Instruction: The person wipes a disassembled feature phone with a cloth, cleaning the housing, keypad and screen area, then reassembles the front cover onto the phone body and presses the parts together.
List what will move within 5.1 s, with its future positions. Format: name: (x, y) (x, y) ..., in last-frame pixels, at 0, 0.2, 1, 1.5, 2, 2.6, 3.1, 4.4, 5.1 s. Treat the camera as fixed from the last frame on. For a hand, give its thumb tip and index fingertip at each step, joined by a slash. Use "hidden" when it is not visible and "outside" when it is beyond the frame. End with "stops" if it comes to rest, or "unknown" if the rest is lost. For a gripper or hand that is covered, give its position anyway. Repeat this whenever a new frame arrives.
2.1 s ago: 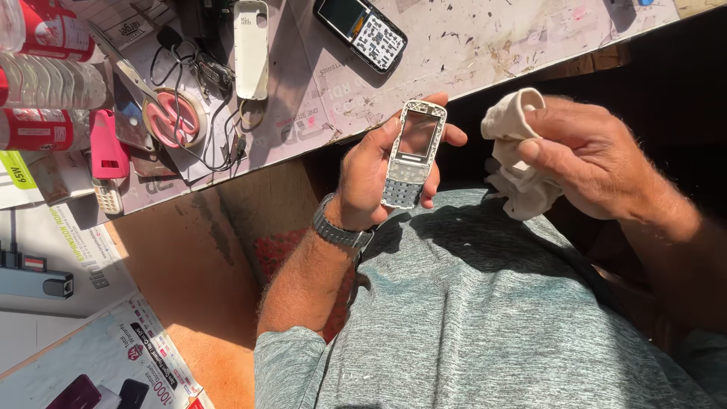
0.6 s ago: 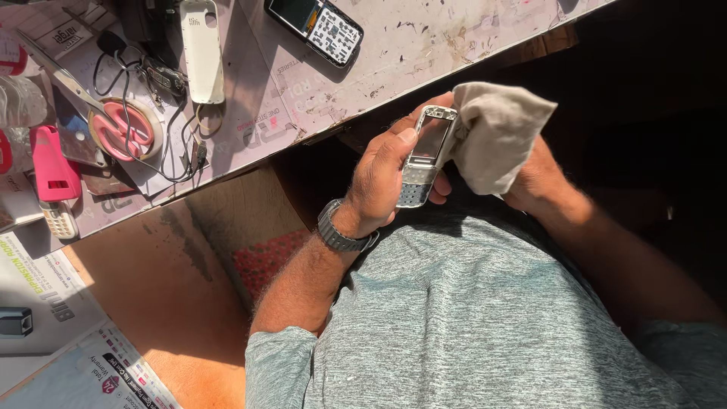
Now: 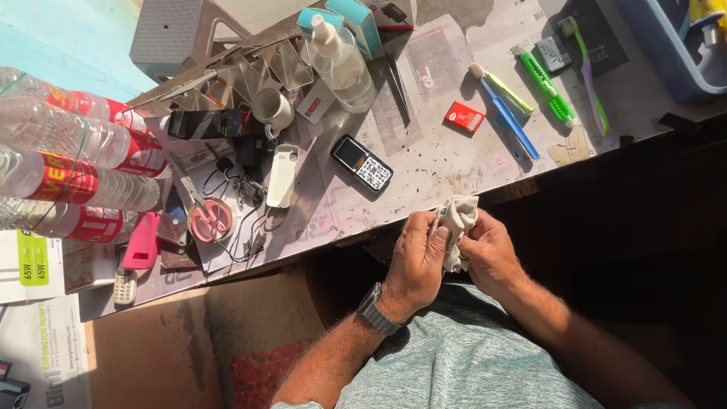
white phone front cover with keypad: (437, 224) (441, 234) (493, 250) (490, 261) (486, 271) (474, 292) hidden hidden (431, 272)
beige cleaning cloth: (458, 229) (463, 219) (498, 213) (508, 213) (498, 223) (494, 243) (488, 243) (464, 244) (456, 241)
left hand: (442, 226)/(443, 221) (441, 228)/(438, 223) (487, 233)/(493, 222) (485, 237)/(480, 239) (480, 244)/(500, 236) (472, 266)/(488, 269) (464, 273)/(477, 265) (435, 263)/(460, 259) (417, 262)/(444, 258)
right hand: (456, 236)/(449, 216) (464, 219)/(456, 205) (504, 224)/(502, 196) (508, 228)/(506, 195) (498, 235)/(494, 202) (493, 265)/(482, 234) (477, 264)/(479, 238) (458, 256)/(458, 241) (448, 254)/(435, 236)

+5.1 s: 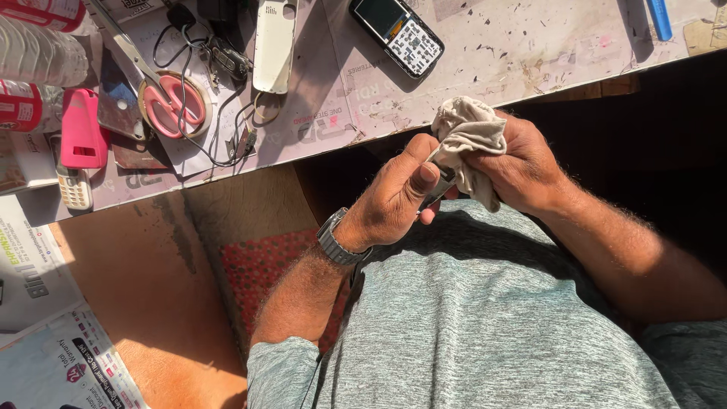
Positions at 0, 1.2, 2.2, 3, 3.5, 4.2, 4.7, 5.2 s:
white phone front cover with keypad: (438, 182) (384, 178) (392, 170) (283, 162) (291, 166) (358, 182) (312, 172) (352, 157)
beige cleaning cloth: (469, 142) (419, 134) (420, 133) (423, 163) (430, 154) (395, 143) (507, 183) (485, 177)
left hand: (424, 170)/(453, 163) (362, 188)/(375, 130) (384, 181)/(380, 128) (246, 177)/(288, 164) (253, 177)/(295, 162) (386, 198)/(358, 157) (319, 172)/(329, 146) (350, 153)/(366, 132)
right hand: (457, 158)/(443, 134) (417, 156)/(409, 144) (427, 129)/(411, 131) (436, 138)/(419, 140) (445, 121)/(426, 128) (408, 150)/(384, 141) (467, 168)/(437, 143) (466, 148)/(442, 153)

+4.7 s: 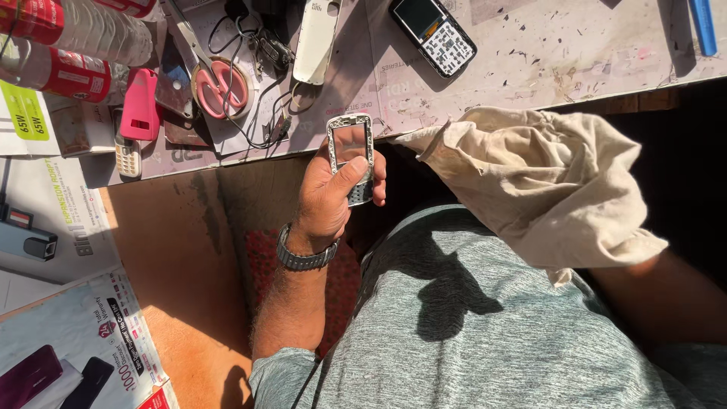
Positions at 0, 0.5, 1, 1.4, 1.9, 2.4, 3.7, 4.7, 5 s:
white phone front cover with keypad: (352, 159) (391, 150) (396, 141) (406, 144) (403, 146) (391, 136) (386, 111) stops
beige cleaning cloth: (545, 184) (523, 179) (445, 173) (448, 151) (438, 153) (515, 128) (419, 140) (407, 125) (405, 124)
left hand: (359, 160)/(371, 136) (389, 146)/(407, 128) (400, 167)/(413, 98) (401, 166)/(422, 104) (403, 168)/(418, 90) (395, 151)/(407, 77) (387, 147)/(407, 57) stops
right hand: (507, 165)/(477, 141) (506, 148)/(481, 152) (428, 179)/(420, 163) (442, 175)/(443, 156) (441, 172)/(443, 159) (561, 141)/(539, 141) (424, 158)/(394, 116) (409, 140)/(393, 90) (412, 141)/(390, 87)

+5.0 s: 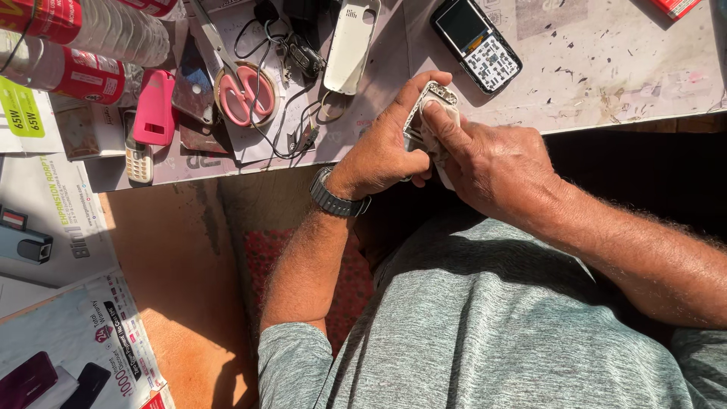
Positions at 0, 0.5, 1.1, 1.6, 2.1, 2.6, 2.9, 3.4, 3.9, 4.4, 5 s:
beige cleaning cloth: (437, 142) (441, 138) (430, 143) (441, 136) (433, 144) (431, 133) (435, 138) (431, 144) (439, 138) (430, 131) (453, 157)
left hand: (421, 164)/(444, 74) (422, 162)/(443, 69) (417, 159)/(435, 67) (420, 159)/(435, 64) (420, 155)/(436, 63) (418, 155)/(435, 63) (420, 155)/(444, 64) (421, 156)/(444, 68) (421, 150)/(433, 60) (420, 153)/(437, 60) (425, 151)/(439, 61)
right hand: (441, 158)/(425, 104) (443, 158)/(424, 111) (437, 170)/(411, 128) (442, 156)/(430, 110) (430, 156)/(416, 115) (439, 139)/(428, 94) (446, 141)/(436, 97) (431, 152)/(423, 102) (441, 142)/(440, 95) (435, 146)/(418, 99) (462, 150)/(433, 118)

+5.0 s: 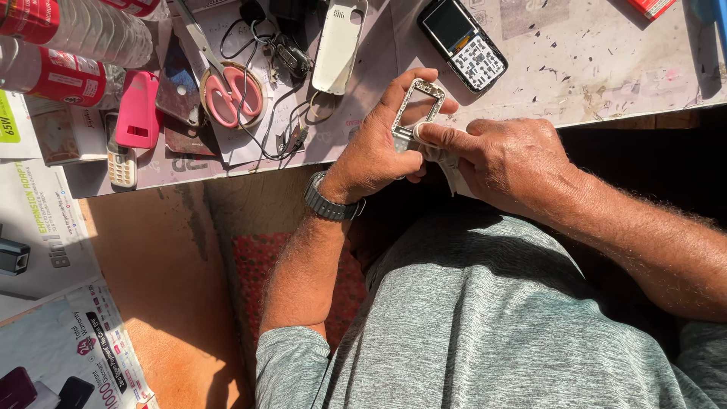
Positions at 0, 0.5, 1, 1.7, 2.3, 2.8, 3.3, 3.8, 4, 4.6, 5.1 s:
beige cleaning cloth: (446, 161) (440, 141) (451, 155) (446, 170) (430, 149) (434, 160) (447, 150) (444, 161) (436, 159) (436, 143) (435, 128)
right hand: (455, 155)/(426, 123) (448, 146)/(429, 112) (448, 145)/(421, 108) (443, 167)/(422, 134) (433, 170)/(405, 137) (433, 163)/(414, 128) (448, 151)/(431, 117) (437, 150)/(411, 112) (428, 147)/(423, 97) (428, 157)/(423, 96) (426, 155)/(425, 96)

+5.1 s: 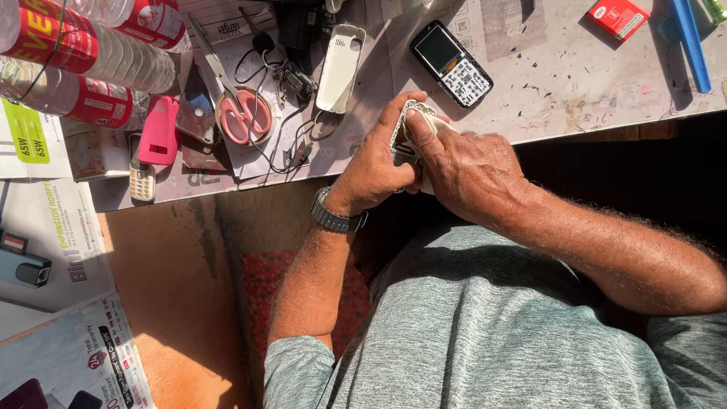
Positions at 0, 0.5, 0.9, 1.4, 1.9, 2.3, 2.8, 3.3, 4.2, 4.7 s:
white phone front cover with keypad: (403, 141) (404, 143) (408, 143) (410, 142) (406, 140) (408, 140) (406, 137) (407, 158) (426, 185) (400, 176)
beige cleaning cloth: (427, 142) (439, 178) (443, 176) (454, 200) (439, 164) (440, 150) (439, 197) (479, 180) (461, 200) (495, 157)
left hand: (416, 171)/(425, 89) (416, 169)/(424, 92) (416, 173)/(426, 96) (414, 180)/(426, 97) (418, 172)/(421, 88) (415, 171)/(424, 88) (412, 170)/(423, 87) (425, 183)/(415, 100) (448, 206)/(431, 132) (388, 193)/(402, 135)
right hand: (420, 167)/(417, 114) (435, 178)/(413, 138) (440, 182)/(415, 155) (437, 179)/(414, 154) (439, 156)/(417, 133) (445, 145)/(424, 119) (418, 174)/(402, 139) (469, 145)/(466, 135) (450, 160)/(449, 157) (533, 117)/(502, 112)

